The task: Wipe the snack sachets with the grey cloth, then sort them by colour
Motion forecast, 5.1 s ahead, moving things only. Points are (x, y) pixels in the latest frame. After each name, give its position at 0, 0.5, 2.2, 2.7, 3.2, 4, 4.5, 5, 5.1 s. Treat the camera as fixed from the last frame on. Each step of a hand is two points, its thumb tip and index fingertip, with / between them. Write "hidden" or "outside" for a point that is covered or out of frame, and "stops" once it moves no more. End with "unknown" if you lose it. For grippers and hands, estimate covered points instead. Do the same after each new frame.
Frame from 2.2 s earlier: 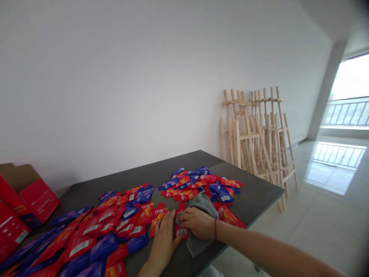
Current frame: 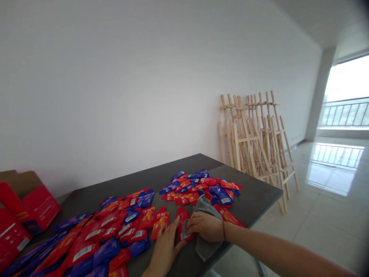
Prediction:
grey cloth: (207, 223) (204, 209) (201, 221) (196, 209) (201, 236) (205, 218) (209, 209) (211, 214) (210, 213)
red snack sachet: (184, 225) (184, 228) hidden (151, 242) stops
red snack sachet: (230, 218) (230, 218) (230, 218) (234, 223) (226, 203) (178, 221) (185, 222) stops
right hand: (195, 234)/(185, 237) (183, 220)/(180, 216) (188, 230)/(181, 227) (196, 203)/(196, 199) (189, 231)/(184, 227) (192, 229)/(183, 230) (195, 216)/(186, 213) (188, 222)/(183, 219) (190, 221)/(184, 219)

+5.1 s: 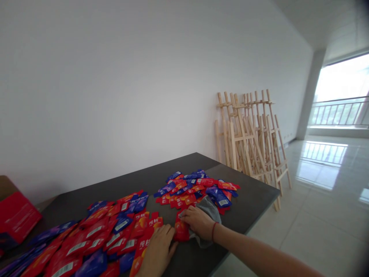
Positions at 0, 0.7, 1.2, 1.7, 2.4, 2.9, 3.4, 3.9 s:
grey cloth: (208, 216) (203, 212) (203, 215) (205, 215) (207, 221) (211, 228) (198, 211) (215, 212)
left hand: (174, 245)/(177, 237) (177, 244)/(179, 247) (178, 244)/(184, 241) (178, 243)/(183, 242) (178, 243)/(182, 247) (177, 243)/(183, 246) (178, 243)/(182, 245) (185, 236)/(185, 225)
right hand: (187, 225)/(180, 224) (182, 222)/(179, 220) (185, 225)/(178, 224) (186, 231)/(180, 223) (190, 227)/(183, 223) (196, 236)/(187, 233) (178, 222)/(175, 219) (199, 218)/(192, 218)

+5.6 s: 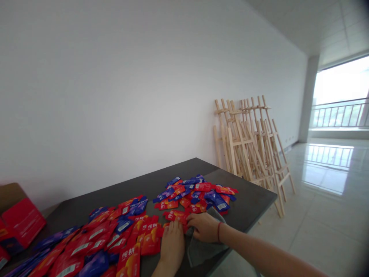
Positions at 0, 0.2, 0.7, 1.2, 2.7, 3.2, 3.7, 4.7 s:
grey cloth: (206, 239) (207, 237) (209, 225) (212, 230) (203, 219) (206, 230) (203, 214) (204, 231)
red snack sachet: (175, 226) (173, 228) (179, 227) (186, 242) (186, 240) (184, 239) (186, 240) (182, 235)
left hand: (177, 234)/(181, 225) (182, 245)/(187, 231) (181, 239)/(182, 221) (180, 257)/(191, 243) (188, 260)/(174, 221) stops
right hand: (193, 233)/(187, 231) (197, 231)/(188, 227) (193, 220)/(189, 216) (196, 228)/(192, 226) (186, 246)/(182, 243) (194, 256)/(185, 254) (185, 229)/(180, 226) (193, 260)/(185, 260)

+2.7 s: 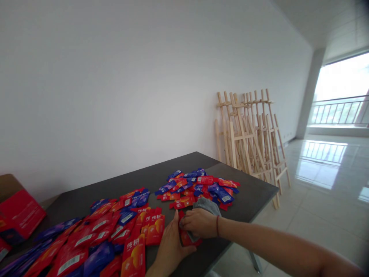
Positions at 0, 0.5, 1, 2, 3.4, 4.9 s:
grey cloth: (206, 211) (209, 221) (206, 206) (208, 222) (220, 214) (210, 214)
red snack sachet: (189, 231) (187, 229) (189, 230) (186, 226) (198, 227) (185, 221)
left hand: (192, 249)/(178, 212) (191, 249)/(179, 213) (192, 249)/(178, 213) (190, 248)/(180, 211) (206, 240)/(196, 221) (184, 243)/(191, 237)
right hand: (190, 236)/(186, 234) (198, 246)/(189, 244) (189, 221)/(183, 217) (198, 249)/(189, 249) (206, 223)/(201, 221) (194, 223)/(185, 219)

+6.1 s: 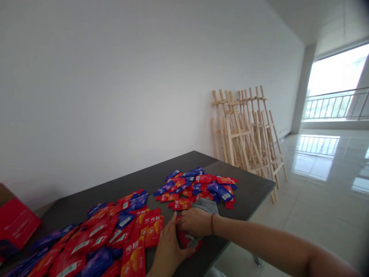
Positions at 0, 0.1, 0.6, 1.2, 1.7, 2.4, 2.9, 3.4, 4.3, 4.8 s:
grey cloth: (204, 211) (202, 210) (212, 221) (215, 221) (212, 209) (208, 208) (210, 232) (213, 211) (210, 208) (210, 214)
red snack sachet: (188, 235) (188, 234) (187, 233) (187, 233) (190, 235) (141, 224) stops
red snack sachet: (181, 205) (181, 205) (181, 205) (181, 205) (181, 205) (177, 210) (186, 229) (190, 227) (184, 215) (185, 222)
left hand: (188, 248)/(176, 216) (188, 248)/(176, 215) (190, 250)/(178, 214) (190, 248)/(179, 215) (193, 248)/(185, 221) (155, 228)/(150, 211) (175, 229)/(178, 225) (188, 231)/(188, 228) (185, 226)/(177, 209) (187, 231)/(179, 214)
right hand: (185, 234)/(183, 233) (186, 237)/(182, 237) (202, 241)/(192, 243) (206, 243)/(193, 241) (193, 223)/(185, 213) (187, 217)/(187, 212) (196, 222)/(191, 221) (197, 218)/(192, 204) (192, 214)/(185, 210) (196, 226)/(186, 219)

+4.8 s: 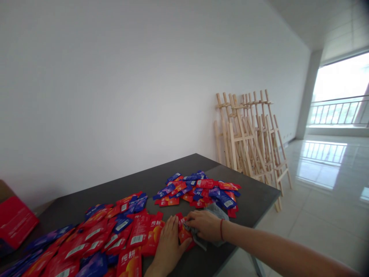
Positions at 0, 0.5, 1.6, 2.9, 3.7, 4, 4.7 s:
grey cloth: (212, 222) (206, 213) (206, 224) (205, 212) (209, 218) stops
red snack sachet: (184, 229) (184, 232) (182, 227) (183, 229) (187, 230) (180, 219) (182, 229)
left hand: (187, 240)/(178, 220) (189, 241)/(178, 219) (187, 240)/(177, 220) (185, 240)/(173, 212) (189, 241)/(185, 218) (188, 233)/(192, 217) (182, 238)/(183, 236)
right hand: (196, 234)/(186, 226) (186, 234)/(180, 228) (196, 231)/(185, 236) (187, 223)/(178, 217) (202, 226)/(189, 217) (201, 223)/(190, 213) (198, 232)/(185, 224)

